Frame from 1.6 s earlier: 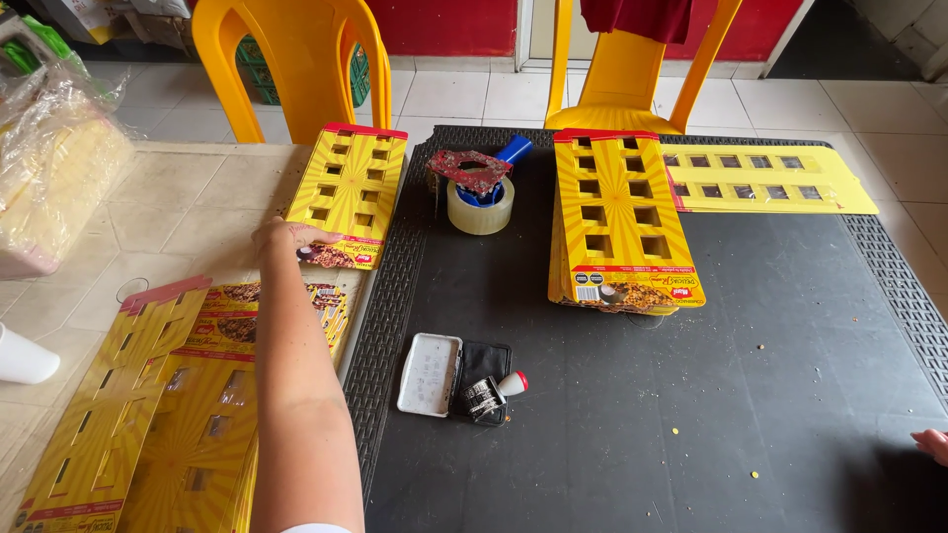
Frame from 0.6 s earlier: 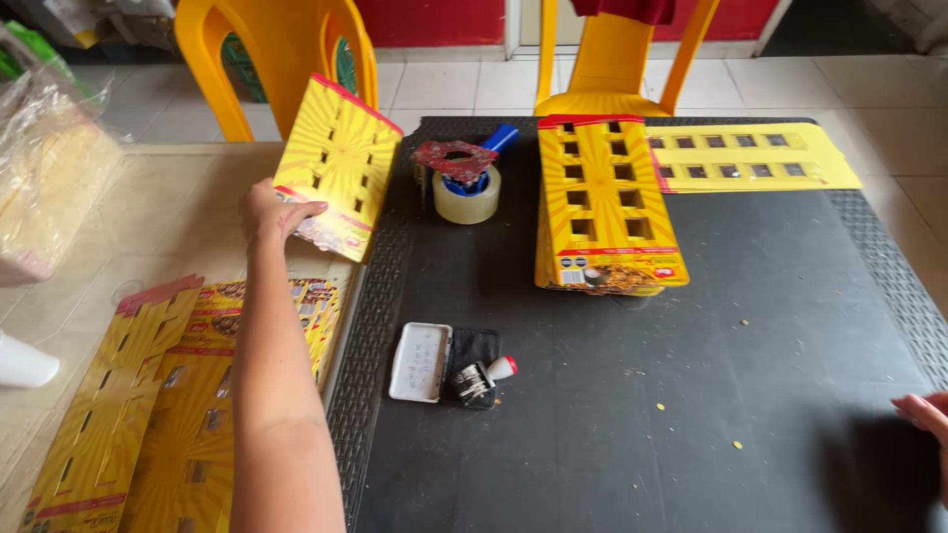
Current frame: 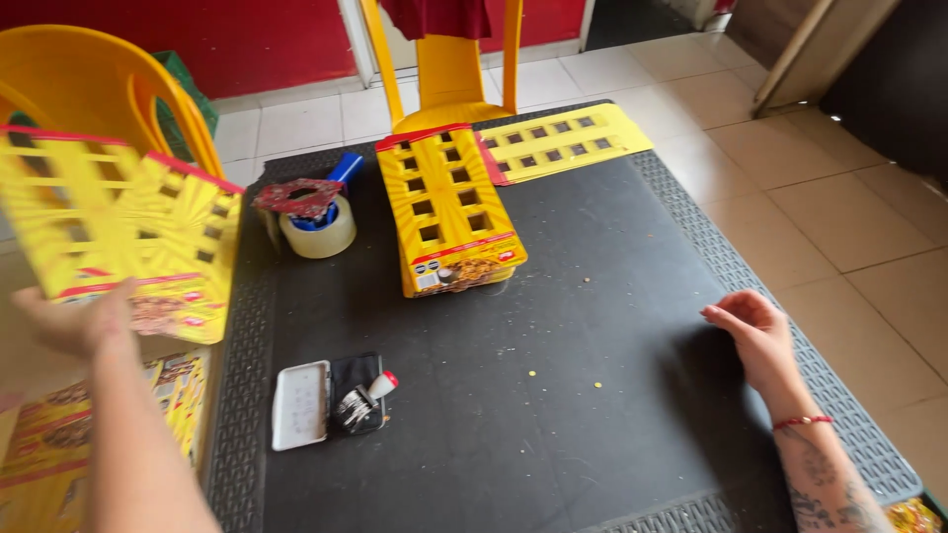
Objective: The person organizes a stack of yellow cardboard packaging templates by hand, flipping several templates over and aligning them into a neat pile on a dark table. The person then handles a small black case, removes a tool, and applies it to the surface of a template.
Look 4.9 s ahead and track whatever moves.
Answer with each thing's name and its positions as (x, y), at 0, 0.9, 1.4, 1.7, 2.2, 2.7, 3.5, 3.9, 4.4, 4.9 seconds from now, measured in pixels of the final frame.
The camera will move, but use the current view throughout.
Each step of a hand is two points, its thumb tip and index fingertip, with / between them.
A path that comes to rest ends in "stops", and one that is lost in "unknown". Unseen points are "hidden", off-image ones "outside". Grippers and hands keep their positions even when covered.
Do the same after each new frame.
stack of yellow cardboard templates: (126, 237) (305, 304) (469, 365) (557, 416) (595, 439) (578, 438) (566, 424) (558, 430) (558, 375) (532, 325)
right hand: (706, 310)/(718, 311) (549, 381)/(557, 349) (661, 371)/(607, 319) (747, 382)/(715, 353) (699, 419)/(728, 320) (755, 398)/(780, 383) (667, 400)/(677, 343) (690, 396)/(702, 374) (684, 360)/(689, 347) (634, 322)/(645, 311)

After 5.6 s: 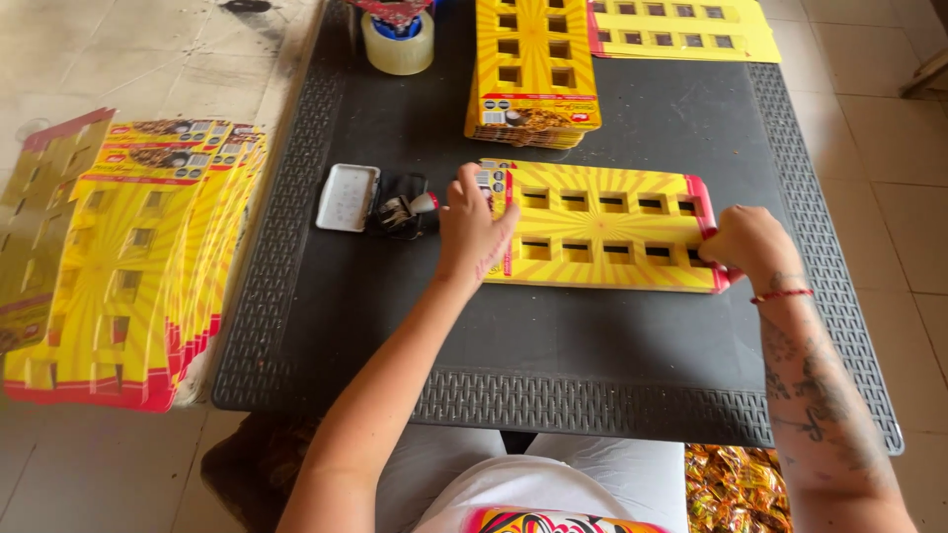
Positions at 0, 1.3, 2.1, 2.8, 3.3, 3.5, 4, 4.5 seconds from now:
date stamp with red and white handle: (404, 210) (384, 173) (499, 143) (516, 169) (515, 176) (515, 180) (530, 175) (518, 338)
left hand: (514, 202)/(480, 172) (395, 252)/(350, 155) (457, 293)/(441, 183) (500, 307)/(508, 242) (499, 301)/(506, 245) stops
right hand: (715, 255)/(726, 257) (385, 178)/(384, 154) (487, 165)/(503, 118) (507, 187)/(518, 151) (503, 194)/(516, 172) (503, 196)/(515, 173) (521, 179)/(546, 151) (527, 337)/(536, 317)

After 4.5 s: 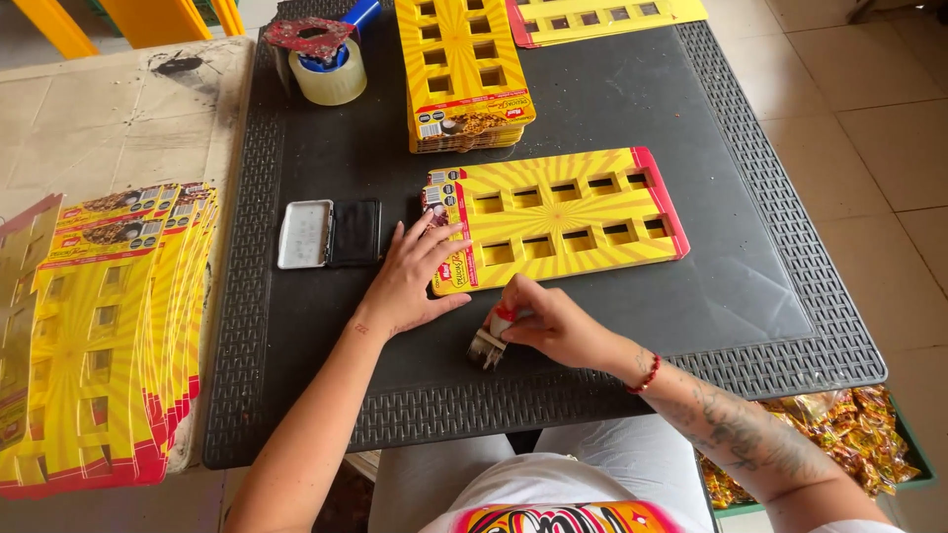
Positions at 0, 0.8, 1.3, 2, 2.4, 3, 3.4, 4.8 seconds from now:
stack of yellow cardboard templates: (552, 218) (552, 218) (552, 218) (547, 220) (550, 218) (534, 221) stops
single yellow cardboard template: hidden (548, 216) (743, 140) (725, 155) stops
date stamp with red and white handle: (492, 338) (498, 326) (498, 326) (498, 326) (498, 326) (498, 326) (493, 323) (459, 155)
left hand: (471, 301)/(470, 245) (460, 300)/(443, 212) (465, 307)/(439, 213) (456, 302)/(442, 209) (457, 297)/(443, 205) (450, 295)/(434, 203) (391, 247)/(362, 192) (461, 310)/(451, 241)
right hand: (502, 334)/(507, 313) (554, 268)/(549, 239) (695, 121)/(697, 112) (629, 146)/(652, 129) (651, 136)/(657, 123) (585, 185)/(588, 163) (503, 311)/(498, 304) (449, 163)/(457, 120)

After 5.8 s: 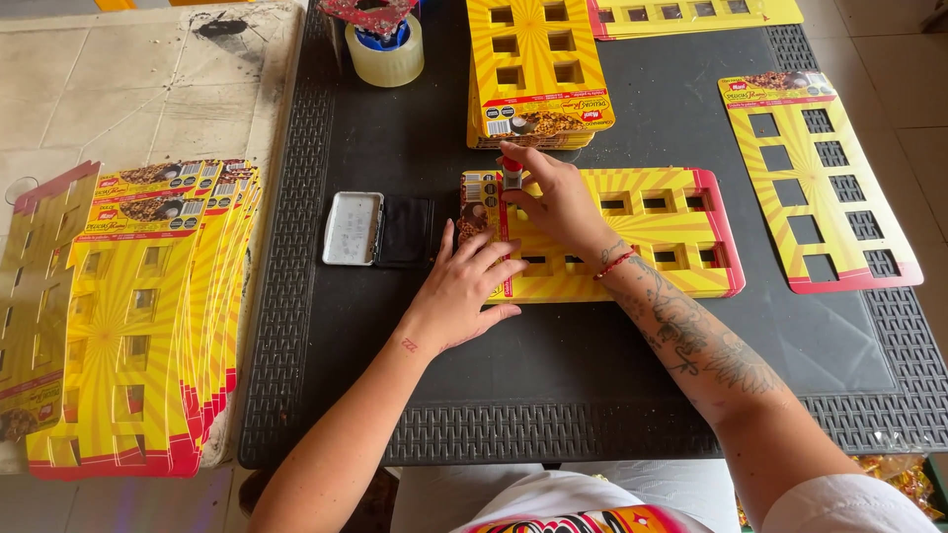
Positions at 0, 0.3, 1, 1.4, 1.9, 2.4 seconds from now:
date stamp with red and white handle: (511, 178) (511, 178) (511, 178) (511, 177) (570, 282) (566, 363)
right hand: (501, 196)/(502, 146) (501, 197)/(500, 147) (500, 198)/(500, 149) (506, 197)/(504, 149) (564, 305)/(601, 272) (648, 290)/(641, 268)

